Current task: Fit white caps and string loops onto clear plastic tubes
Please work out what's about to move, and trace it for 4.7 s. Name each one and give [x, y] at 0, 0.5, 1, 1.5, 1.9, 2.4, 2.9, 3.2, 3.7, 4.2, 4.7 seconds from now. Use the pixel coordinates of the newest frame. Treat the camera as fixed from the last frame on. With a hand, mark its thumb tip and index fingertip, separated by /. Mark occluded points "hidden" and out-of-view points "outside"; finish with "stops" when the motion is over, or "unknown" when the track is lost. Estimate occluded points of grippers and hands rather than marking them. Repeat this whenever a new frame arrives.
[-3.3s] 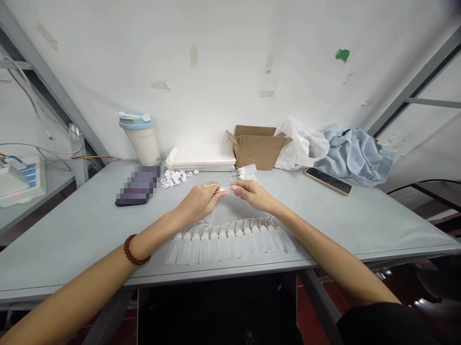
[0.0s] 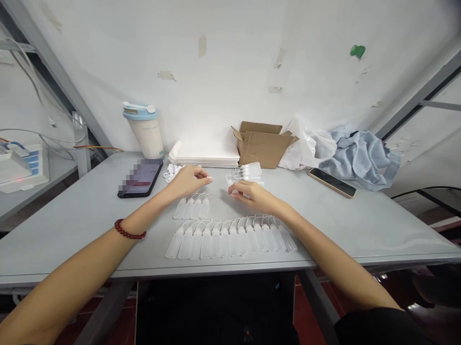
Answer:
clear plastic tube with loop: [238, 194] [237, 189] [235, 191] [235, 191] [235, 191] [236, 195] [235, 192] [236, 190] stops
small white cap: [210, 178] [221, 179] [225, 186] [223, 187] [224, 188] [225, 192] [227, 190] stops
left hand: [213, 179]/[210, 181] [225, 180]/[224, 180] [228, 187]/[225, 191] [229, 184]/[218, 197] [231, 186]/[222, 198] [232, 198]/[225, 195] [233, 188]/[225, 200] [233, 188]/[230, 194] [231, 184]/[227, 194] [232, 180]/[228, 198] [233, 189]/[220, 201]
right hand: [234, 195]/[229, 196] [234, 192]/[237, 190] [234, 189]/[239, 188] [234, 188]/[239, 187] [235, 189]/[239, 188] [235, 189]/[239, 188] [235, 186]/[241, 186] [236, 185]/[241, 185] [233, 186]/[237, 184] [236, 184]/[232, 182] [237, 181]/[238, 191]

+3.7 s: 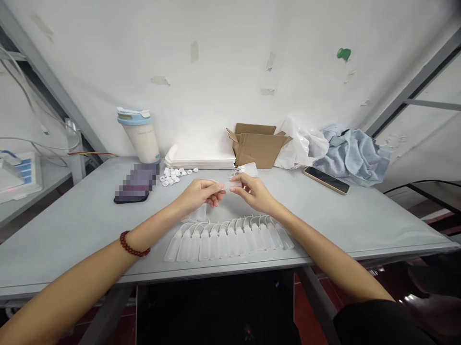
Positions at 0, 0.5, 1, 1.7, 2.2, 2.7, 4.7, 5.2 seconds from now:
clear plastic tube with loop: [202, 214] hidden hidden hidden hidden hidden [203, 212] [235, 187]
left hand: [227, 185]/[224, 196] [228, 181]/[225, 199] [229, 191]/[217, 202] [231, 193]/[219, 206] [229, 185]/[226, 200] [229, 200]/[218, 209] unknown
right hand: [229, 187]/[233, 185] [232, 185]/[228, 183] [233, 183]/[234, 192] [233, 180]/[235, 193] [237, 174]/[234, 183] [233, 184]/[242, 196] [210, 214]/[200, 216] [230, 190]/[232, 191]

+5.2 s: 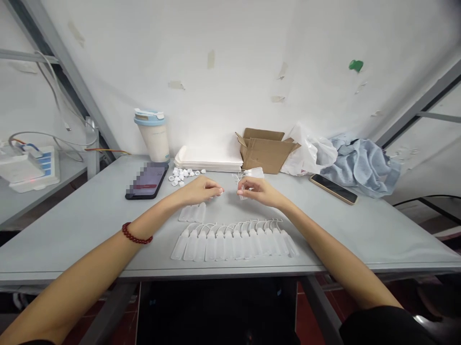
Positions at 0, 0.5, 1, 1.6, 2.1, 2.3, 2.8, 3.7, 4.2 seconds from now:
clear plastic tube with loop: [244, 191] [238, 195] [240, 195] [240, 194] [239, 199] [240, 199] [241, 198] [239, 192] [238, 191]
small white cap: [221, 191] [228, 186] [231, 192] [231, 192] [232, 196] [232, 197] [234, 195] [230, 191] [233, 190]
left hand: [224, 192]/[221, 200] [231, 186]/[231, 189] [234, 192]/[232, 200] [235, 194]/[236, 194] [239, 198]/[232, 205] [236, 199]/[235, 203] [240, 196]/[235, 202] [236, 196]/[230, 196] [236, 188]/[228, 202]
right hand: [237, 193]/[239, 194] [239, 200]/[242, 200] [238, 197]/[245, 196] [238, 193]/[246, 191] [237, 197]/[243, 194] [239, 197]/[243, 194] [239, 193]/[244, 192] [237, 187]/[242, 195] [240, 183]/[246, 194]

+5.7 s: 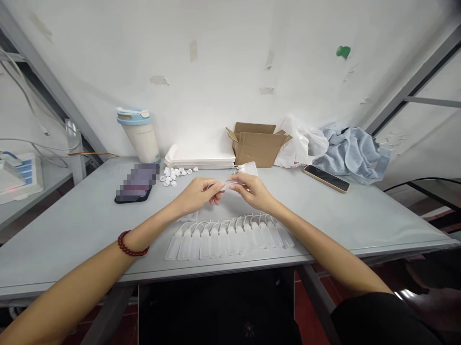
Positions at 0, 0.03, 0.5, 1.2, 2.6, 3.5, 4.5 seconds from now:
clear plastic tube with loop: [229, 186] [229, 186] [232, 187] [248, 171] hidden hidden hidden
clear plastic tube with loop: hidden hidden hidden [194, 210] [195, 211] [232, 188] [229, 191]
small white cap: [223, 187] [223, 187] [224, 188] [242, 170] hidden hidden hidden
left hand: [227, 184]/[220, 200] [227, 184]/[219, 200] [225, 191]/[222, 194] [195, 168]/[196, 169] [173, 189]/[177, 191] [217, 183]/[217, 181] [224, 185]/[221, 193]
right hand: [230, 185]/[227, 186] [230, 185]/[226, 186] [231, 182]/[238, 192] [249, 171]/[248, 172] [201, 215]/[191, 214] [231, 189]/[235, 187] [229, 194]/[233, 191]

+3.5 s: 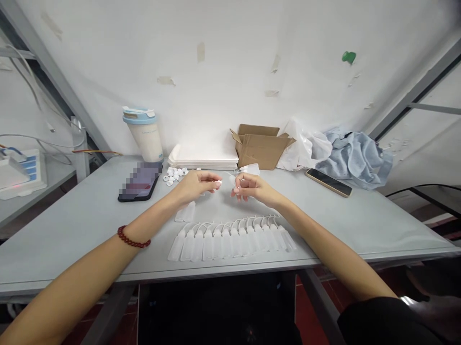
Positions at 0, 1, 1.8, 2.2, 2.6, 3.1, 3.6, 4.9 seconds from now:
small white cap: [220, 182] [225, 189] [227, 188] [228, 188] [228, 189] [226, 186] [225, 190] [228, 189]
left hand: [222, 184]/[221, 182] [229, 186]/[225, 194] [231, 189]/[229, 197] [231, 188]/[226, 197] [230, 190]/[229, 196] [229, 188]/[227, 195] [231, 185]/[224, 199] [234, 191]/[226, 206]
right hand: [235, 190]/[240, 188] [233, 195]/[237, 193] [234, 188]/[241, 186] [235, 186]/[241, 186] [236, 186]/[242, 187] [234, 185]/[235, 192] [234, 186]/[231, 193] [234, 185]/[236, 198]

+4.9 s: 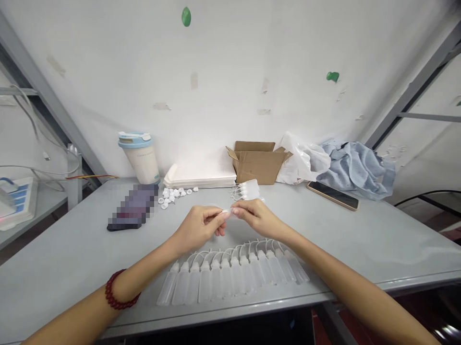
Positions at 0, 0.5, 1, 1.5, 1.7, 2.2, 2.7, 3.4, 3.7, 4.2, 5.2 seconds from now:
clear plastic tube with loop: [230, 213] [232, 214] [234, 199] [244, 203] [244, 204] [242, 205] [241, 206] [239, 207] hidden hidden hidden
clear plastic tube with loop: [183, 241] [183, 241] [183, 241] [183, 241] [183, 241] [183, 241] [183, 241] [187, 237] [220, 222] [231, 207] [230, 213]
small white cap: [225, 213] [227, 215] [228, 196] [235, 202] [235, 203] [234, 204] [233, 205] [232, 207] hidden hidden hidden
small white cap: hidden hidden hidden hidden hidden hidden hidden [194, 196] [206, 200] [215, 201] [220, 208]
left hand: [231, 214]/[223, 232] [230, 214]/[224, 232] [214, 202]/[213, 205] [172, 192]/[177, 194] [170, 196]/[177, 192] [168, 203]/[179, 197] [173, 206]/[179, 206] [196, 200]/[193, 202] [211, 202]/[206, 203] [217, 201]/[215, 200] [222, 210]/[223, 203]
right hand: [231, 208]/[234, 221] [231, 209]/[232, 220] [237, 197]/[233, 201] [243, 199]/[239, 194] [243, 201]/[239, 198] [239, 207]/[236, 206] [231, 209]/[226, 207] [201, 238]/[193, 245] [223, 227]/[220, 236] [231, 217]/[233, 217] [229, 212]/[234, 210]

